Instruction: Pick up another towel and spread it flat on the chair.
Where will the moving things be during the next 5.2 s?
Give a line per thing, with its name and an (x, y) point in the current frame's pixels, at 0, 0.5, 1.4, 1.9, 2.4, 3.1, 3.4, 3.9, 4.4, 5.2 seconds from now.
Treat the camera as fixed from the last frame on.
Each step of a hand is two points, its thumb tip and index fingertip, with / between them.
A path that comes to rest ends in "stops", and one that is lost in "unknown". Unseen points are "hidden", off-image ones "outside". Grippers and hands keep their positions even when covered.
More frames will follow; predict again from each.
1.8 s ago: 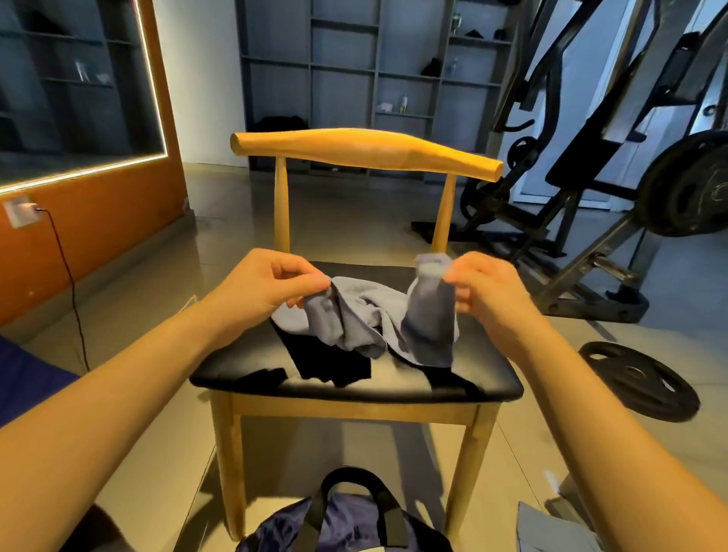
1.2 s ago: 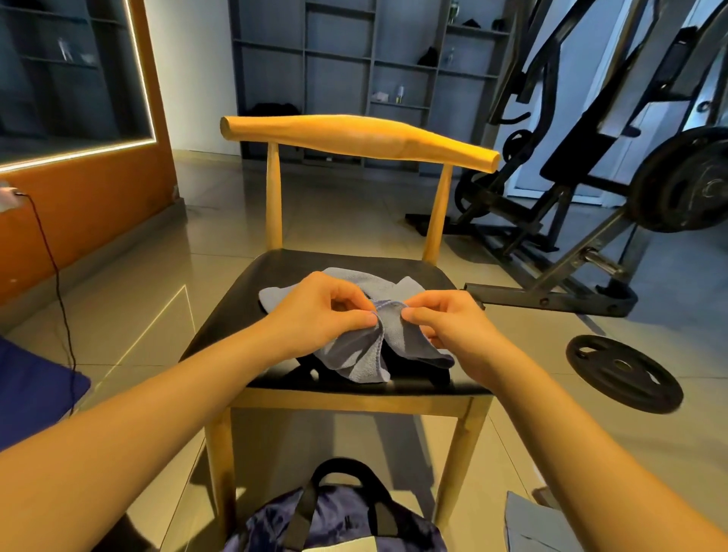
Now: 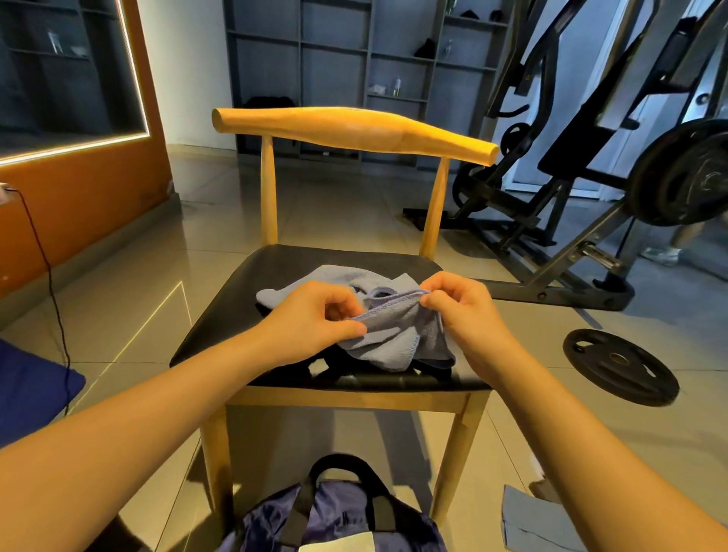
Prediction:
blue-grey towel: (378, 319) (381, 322) (390, 317) (382, 317) (382, 309) (382, 313) (391, 303) (382, 305) (375, 304) (383, 278)
left hand: (364, 325)/(362, 323) (356, 304)/(345, 308) (344, 282)/(352, 281) (350, 298)/(335, 301) (338, 273)/(341, 273) (358, 270)/(359, 267) (318, 251)/(315, 252) (302, 257)/(301, 259) (294, 255)/(292, 254) (252, 171)/(262, 174)
right hand: (423, 296)/(416, 301) (466, 291)/(455, 290) (433, 285)/(448, 293) (419, 284)/(428, 281) (395, 271)/(406, 269) (399, 265)/(403, 268) (478, 238)/(466, 266) (460, 287)/(462, 275) (464, 285)/(459, 275) (514, 201)/(507, 187)

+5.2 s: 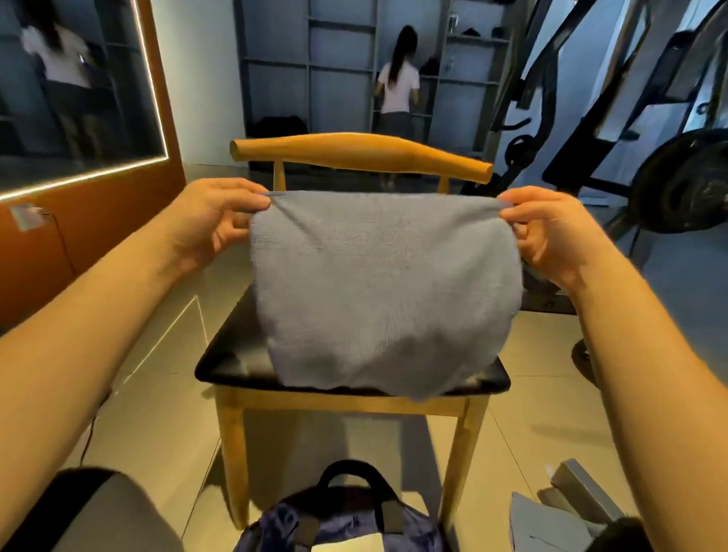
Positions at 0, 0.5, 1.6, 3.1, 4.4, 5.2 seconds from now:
blue-grey towel: (384, 290) (366, 331) (356, 355) (348, 310) (350, 322) (348, 321)
left hand: (269, 199)/(278, 202) (261, 240)/(264, 238) (284, 279)/(286, 283) (391, 333)/(376, 308) (292, 359)/(271, 360) (248, 346)/(259, 326)
right hand: (500, 220)/(492, 208) (484, 265)/(479, 257) (422, 285)/(416, 279) (408, 352)/(414, 359) (396, 342)/(395, 346) (399, 345)/(399, 350)

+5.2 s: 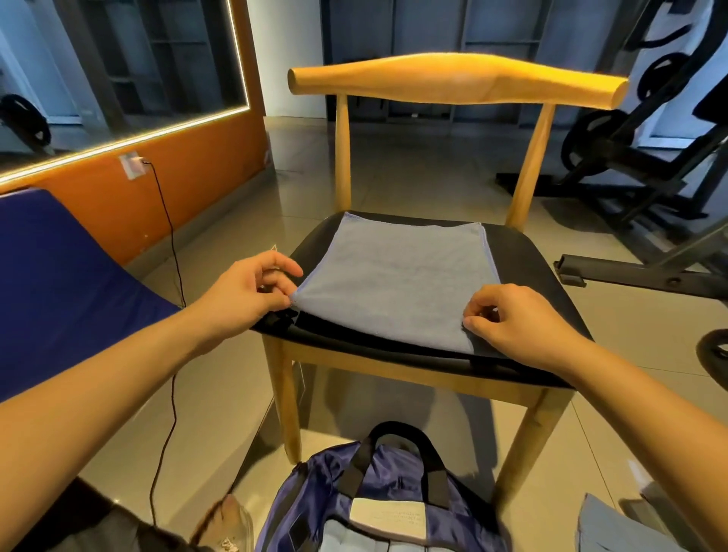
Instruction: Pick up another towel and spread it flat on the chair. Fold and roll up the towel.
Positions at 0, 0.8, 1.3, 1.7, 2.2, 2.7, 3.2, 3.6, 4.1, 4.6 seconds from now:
blue-grey towel: (400, 282) (411, 287) (414, 277) (418, 274) (425, 290) (429, 288) (430, 288) (428, 287) (425, 273) (430, 268)
left hand: (290, 299)/(301, 279) (323, 334)/(326, 328) (302, 279)/(315, 275) (304, 204)/(321, 189) (366, 241)/(365, 237) (365, 230)/(359, 235) (375, 241)/(354, 249) (370, 268)/(357, 263) (390, 212)/(387, 187) (422, 340)/(423, 305)
right hand: (461, 316)/(461, 322) (505, 357)/(501, 346) (548, 303)/(534, 315) (541, 265)/(519, 267) (508, 264)/(505, 270) (517, 266)/(517, 271) (517, 263)/(526, 265) (490, 270)/(504, 274) (481, 292)/(471, 291) (488, 294)/(496, 284)

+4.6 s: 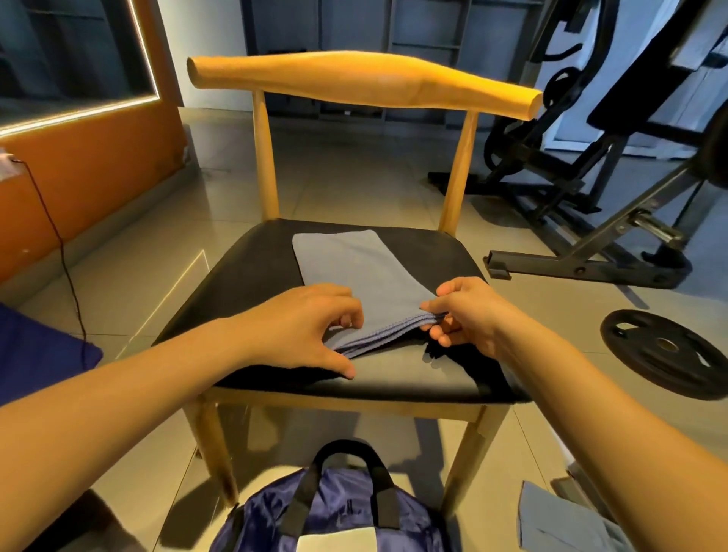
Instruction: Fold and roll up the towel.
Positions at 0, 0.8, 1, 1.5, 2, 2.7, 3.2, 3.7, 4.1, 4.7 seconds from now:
blue-grey towel: (364, 287) (356, 282) (352, 281) (351, 301) (352, 303) (350, 306) (348, 303) (351, 308) (352, 306) (350, 302)
left hand: (359, 371)/(358, 329) (334, 330)/(336, 328) (326, 311)/(332, 293) (299, 321)/(311, 322) (303, 338)/(315, 332) (302, 314)/(279, 343) (308, 348)/(310, 322) (304, 300)/(285, 309) (315, 323)/(314, 305) (315, 286)/(309, 299)
right hand: (426, 310)/(433, 299) (423, 310)/(415, 295) (411, 309)/(406, 306) (410, 326)/(418, 349) (405, 338)/(397, 339) (401, 323)/(416, 346) (388, 350)/(395, 330) (392, 313)/(406, 319) (387, 336)/(394, 321) (394, 295)/(389, 293)

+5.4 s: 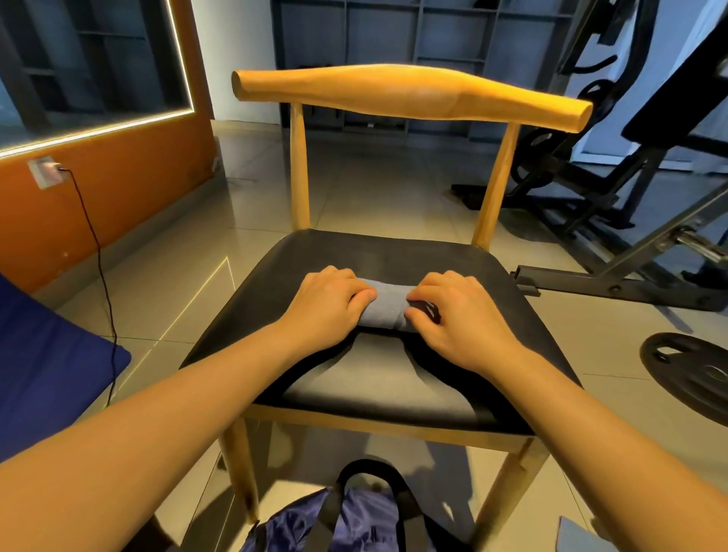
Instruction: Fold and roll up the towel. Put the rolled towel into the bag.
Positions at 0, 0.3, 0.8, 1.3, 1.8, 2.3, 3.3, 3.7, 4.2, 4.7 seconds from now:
blue-grey towel: (387, 306) (394, 301) (398, 292) (396, 290) (387, 302) (389, 328) (399, 526) outside outside outside
navy duffel bag: (353, 524) (353, 524) (353, 524) (353, 524) (353, 524) (353, 524) (353, 524) (353, 524) outside outside
left hand: (372, 285)/(369, 299) (382, 291)/(383, 285) (388, 280)/(390, 279) (390, 270)/(379, 283) (388, 290)/(367, 303) (396, 311)/(358, 322) (398, 387)/(363, 416) (389, 532)/(374, 544) outside (343, 535)/(339, 544)
right hand: (408, 305)/(409, 305) (413, 283)/(411, 294) (415, 272)/(408, 285) (417, 273)/(410, 282) (416, 284)/(412, 291) (428, 304)/(416, 312) (384, 492)/(371, 443) outside outside outside

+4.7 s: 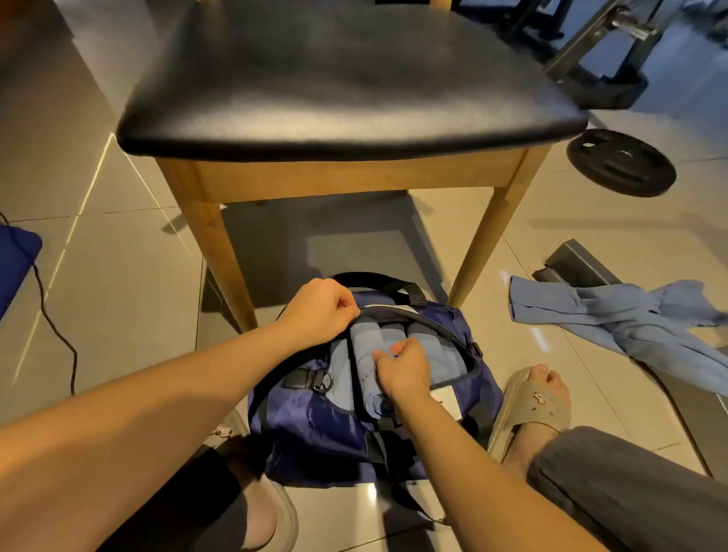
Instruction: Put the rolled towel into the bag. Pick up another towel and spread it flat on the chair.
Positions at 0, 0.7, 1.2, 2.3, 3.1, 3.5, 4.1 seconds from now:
blue-grey towel: (369, 366) (366, 380) (367, 389) (366, 376) hidden hidden hidden
blue-grey towel: (620, 320) (620, 320) (620, 320) (620, 320) (620, 320) (615, 307) (607, 306)
navy duffel bag: (370, 393) (374, 398) (375, 396) (374, 395) (370, 414) stops
left hand: (352, 308)/(350, 316) (357, 336)/(347, 351) (370, 370)/(361, 339) (373, 363)/(363, 340) (503, 315)/(495, 311) (541, 297)/(533, 297) (524, 301)/(518, 301)
right hand: (377, 353)/(391, 354) (369, 375)/(376, 363) (387, 377)/(385, 373) (413, 378)/(411, 385) (547, 318)/(548, 327) (633, 304)/(627, 299) (631, 298)/(640, 297)

